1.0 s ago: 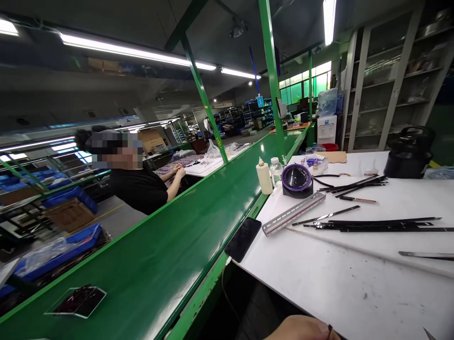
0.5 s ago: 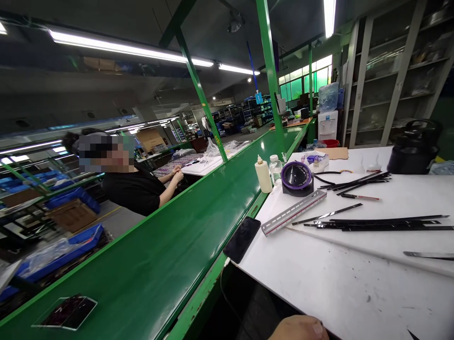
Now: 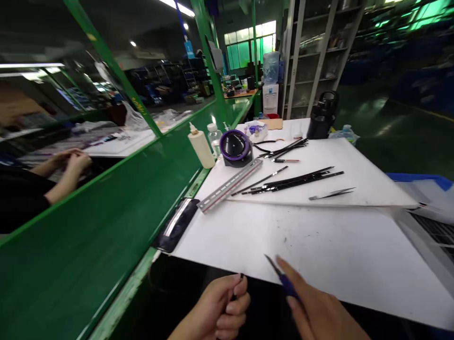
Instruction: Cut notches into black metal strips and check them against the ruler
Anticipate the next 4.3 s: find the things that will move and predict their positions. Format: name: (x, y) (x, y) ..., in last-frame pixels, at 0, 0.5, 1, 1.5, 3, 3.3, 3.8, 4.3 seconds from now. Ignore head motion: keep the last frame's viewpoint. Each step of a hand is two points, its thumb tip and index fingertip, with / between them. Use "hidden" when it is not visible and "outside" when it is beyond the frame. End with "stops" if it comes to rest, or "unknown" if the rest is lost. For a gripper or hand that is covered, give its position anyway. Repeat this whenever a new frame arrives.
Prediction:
thin black metal strip: (233, 297) (238, 309) (240, 326) (240, 330) (238, 335) (237, 333) (238, 330) (238, 327)
blue-handled craft knife: (287, 283) (261, 270) (262, 273) (262, 275) (261, 274) (263, 275) stops
left hand: (241, 277)/(237, 296) (250, 273)/(249, 293) (258, 273)/(255, 294) stops
right hand: (287, 301)/(271, 264) (285, 298)/(261, 273) (286, 299)/(263, 276) stops

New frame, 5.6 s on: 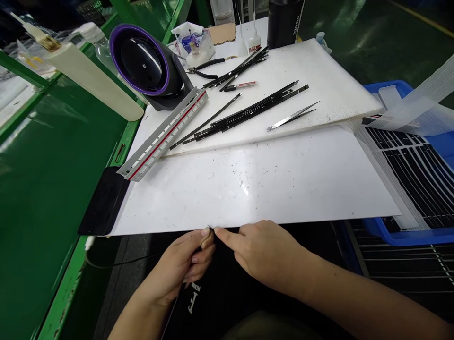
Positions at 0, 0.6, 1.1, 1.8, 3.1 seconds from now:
thin black metal strip: (182, 288) (194, 257) (186, 289) stops

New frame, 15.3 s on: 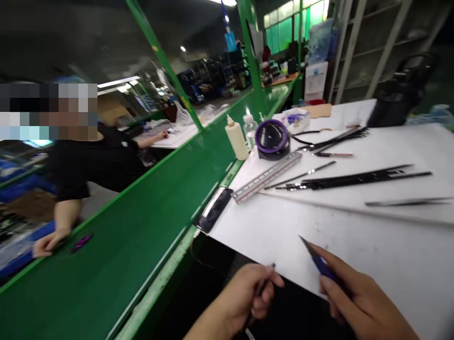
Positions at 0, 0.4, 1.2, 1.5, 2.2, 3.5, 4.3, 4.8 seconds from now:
thin black metal strip: (258, 294) (251, 301) (250, 313) (249, 312) (248, 311) (250, 311) (249, 310) (248, 304)
blue-handled craft knife: (323, 267) (313, 267) (282, 265) (282, 266) (281, 265) (283, 266) (283, 267) (287, 264)
left hand: (271, 268)/(281, 286) (269, 261)/(275, 278) (278, 265)/(279, 283) (277, 264)/(278, 283) (279, 262)/(275, 280) (278, 263)/(275, 280) (278, 263)/(274, 279) (274, 267)/(270, 279)
right hand: (323, 278)/(307, 247) (320, 278)/(296, 244) (308, 301)/(283, 265) (309, 301)/(283, 266) (309, 301)/(283, 265) (311, 304)/(284, 267) (308, 302)/(284, 266) (314, 303)/(289, 264)

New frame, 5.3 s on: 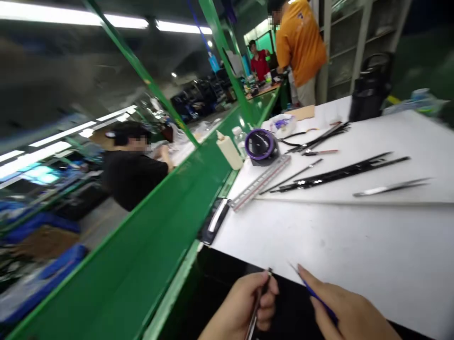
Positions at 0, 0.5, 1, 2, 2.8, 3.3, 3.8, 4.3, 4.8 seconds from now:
thin black metal strip: (257, 306) (273, 296) (269, 305) (264, 312) (265, 317) (266, 287) (274, 291) (273, 308) (272, 305)
blue-handled craft knife: (289, 266) (293, 268) (289, 268) (291, 269) (290, 269) (299, 266) (311, 262) (302, 271) (295, 269)
left hand: (268, 274)/(275, 289) (282, 269)/(283, 290) (285, 269)/(281, 289) (285, 270)/(280, 286) (284, 270)/(281, 285) (274, 262)/(272, 282) (279, 261)/(294, 279) (288, 269)/(286, 292) (288, 267)/(283, 290)

